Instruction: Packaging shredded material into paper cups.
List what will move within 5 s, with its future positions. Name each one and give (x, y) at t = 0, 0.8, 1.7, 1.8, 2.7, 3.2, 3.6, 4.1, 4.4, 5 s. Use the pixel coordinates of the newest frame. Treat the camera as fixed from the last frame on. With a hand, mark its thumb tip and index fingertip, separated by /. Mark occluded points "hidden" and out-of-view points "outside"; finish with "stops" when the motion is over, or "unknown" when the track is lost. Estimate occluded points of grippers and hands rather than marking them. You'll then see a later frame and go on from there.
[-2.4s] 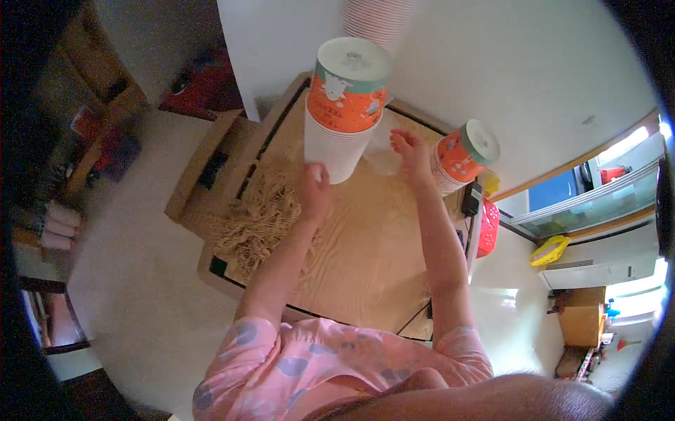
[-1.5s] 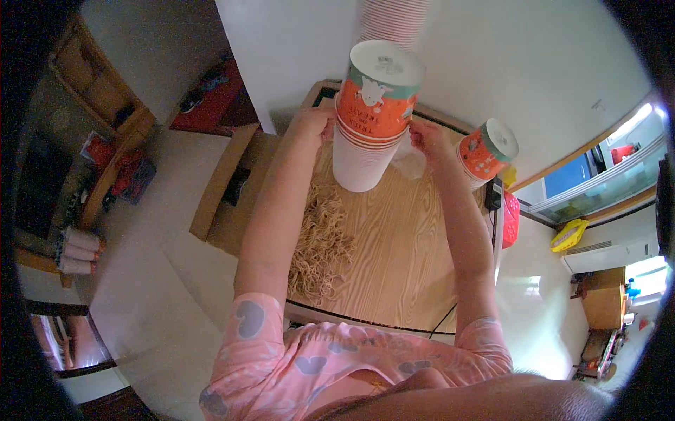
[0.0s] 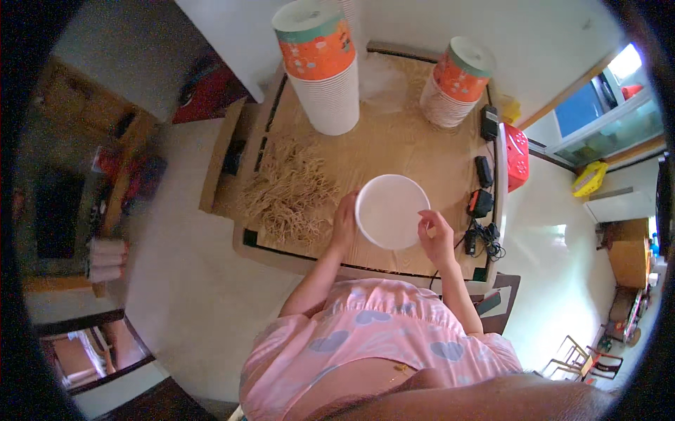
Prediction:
orange and green paper cup with white interior: (392, 212) (400, 219) (400, 219) (400, 219) (400, 219) (396, 215) (397, 232) stops
strand of tan twine: hidden hidden (299, 187) (321, 204) (322, 216) (350, 270) (354, 236) (341, 239) (388, 252) (400, 244)
left hand: (353, 201)/(356, 194) (273, 170)/(271, 174) (297, 170)/(294, 168) (320, 192)/(318, 190) (348, 258)/(343, 258) (340, 276)/(340, 273) (348, 225)/(348, 219) (288, 219)/(284, 215) (334, 247)/(328, 226) (395, 246)/(395, 244)
right hand: (421, 228)/(420, 217) (415, 239)/(413, 236) (396, 238)/(389, 233) (380, 235)/(372, 232) (282, 152)/(281, 161) (403, 194)/(404, 183) (428, 229)/(430, 209) (402, 263)/(395, 266) (412, 259)/(410, 256) (428, 240)/(424, 238)

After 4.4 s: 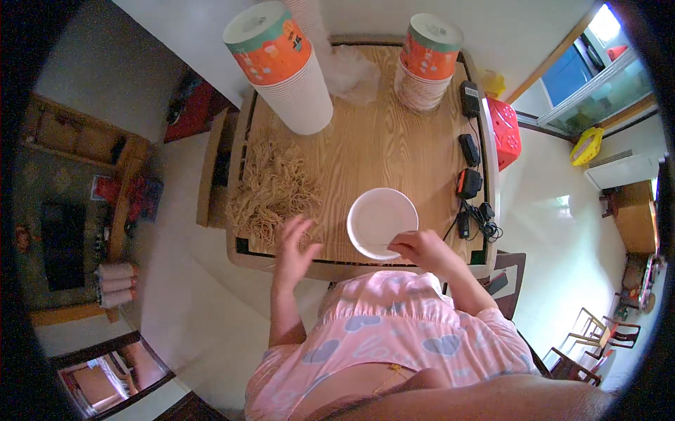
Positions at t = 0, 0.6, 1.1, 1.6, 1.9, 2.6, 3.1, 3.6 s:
strand of tan twine: (371, 245) (384, 236) (386, 239) (386, 234) (388, 232) (384, 202) stops
left hand: (318, 245)/(310, 225) (379, 239)/(380, 236) (380, 240)/(381, 237) (383, 236)/(382, 234) (384, 234)/(383, 233) (379, 203)/(381, 206) stops
right hand: (396, 250)/(395, 247) (413, 228)/(409, 227) (395, 241)/(394, 236) (396, 236)/(396, 232) (393, 234)/(396, 232) (400, 208)/(393, 196) stops

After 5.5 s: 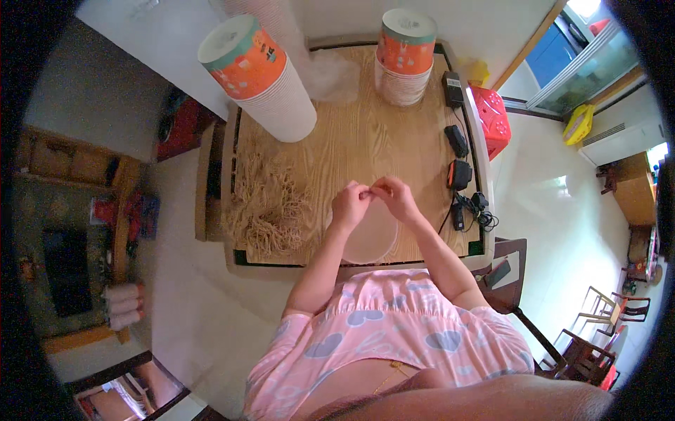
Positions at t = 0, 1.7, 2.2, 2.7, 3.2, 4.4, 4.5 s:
orange and green paper cup with white interior: (365, 228) (386, 238) (389, 237) (386, 239) stops
right hand: (376, 191)/(378, 190) (378, 186)/(378, 184) (377, 201)/(383, 196) stops

